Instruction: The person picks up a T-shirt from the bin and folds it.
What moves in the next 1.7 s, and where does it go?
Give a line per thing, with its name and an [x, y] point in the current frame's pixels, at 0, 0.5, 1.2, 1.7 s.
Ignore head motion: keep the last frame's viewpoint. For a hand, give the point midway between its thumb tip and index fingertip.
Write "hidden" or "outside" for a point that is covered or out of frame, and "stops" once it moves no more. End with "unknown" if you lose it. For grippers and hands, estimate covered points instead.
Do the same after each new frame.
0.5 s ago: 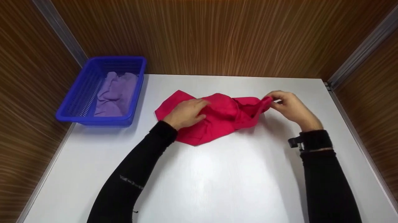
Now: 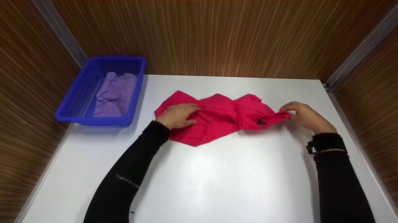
left hand: [200, 113] [192, 107] [196, 112] [196, 112]
right hand: [285, 112] [251, 116] [248, 99] [241, 94]

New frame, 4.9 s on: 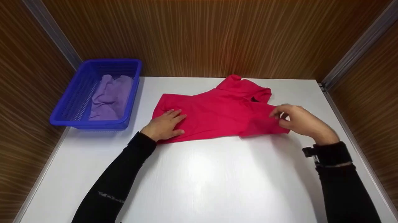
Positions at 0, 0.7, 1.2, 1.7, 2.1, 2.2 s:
red T-shirt: [220, 114] [222, 115] [223, 124] [223, 134] stops
left hand: [188, 122] [199, 121] [203, 133] [200, 123] [199, 118] [199, 118]
right hand: [278, 119] [249, 118] [247, 134] [249, 127] [244, 111] [245, 112]

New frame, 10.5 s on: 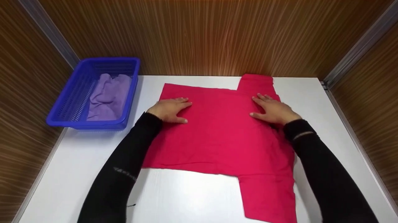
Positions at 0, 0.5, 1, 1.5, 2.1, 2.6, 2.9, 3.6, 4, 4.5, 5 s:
red T-shirt: [224, 130] [225, 130] [224, 130] [223, 130] [222, 127] [222, 120] stops
left hand: [192, 112] [181, 137] [168, 160] [162, 159] [165, 158] [169, 131] [170, 124] [169, 126] [169, 126] [167, 121] [167, 118]
right hand: [255, 105] [262, 132] [272, 175] [274, 176] [280, 153] unknown

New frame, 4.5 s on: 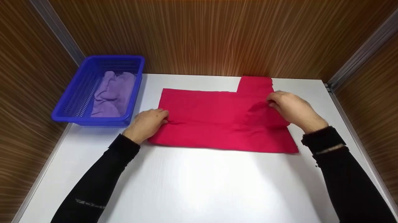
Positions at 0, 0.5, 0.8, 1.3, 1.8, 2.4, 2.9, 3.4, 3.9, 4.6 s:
red T-shirt: [225, 120] [225, 119] [224, 119] [225, 119] [226, 127] [227, 138] [227, 138] [227, 138] [226, 137] [226, 128]
left hand: [170, 120] [170, 117] [179, 115] [191, 120] unknown
right hand: [273, 104] [265, 97] [255, 99] [249, 108] unknown

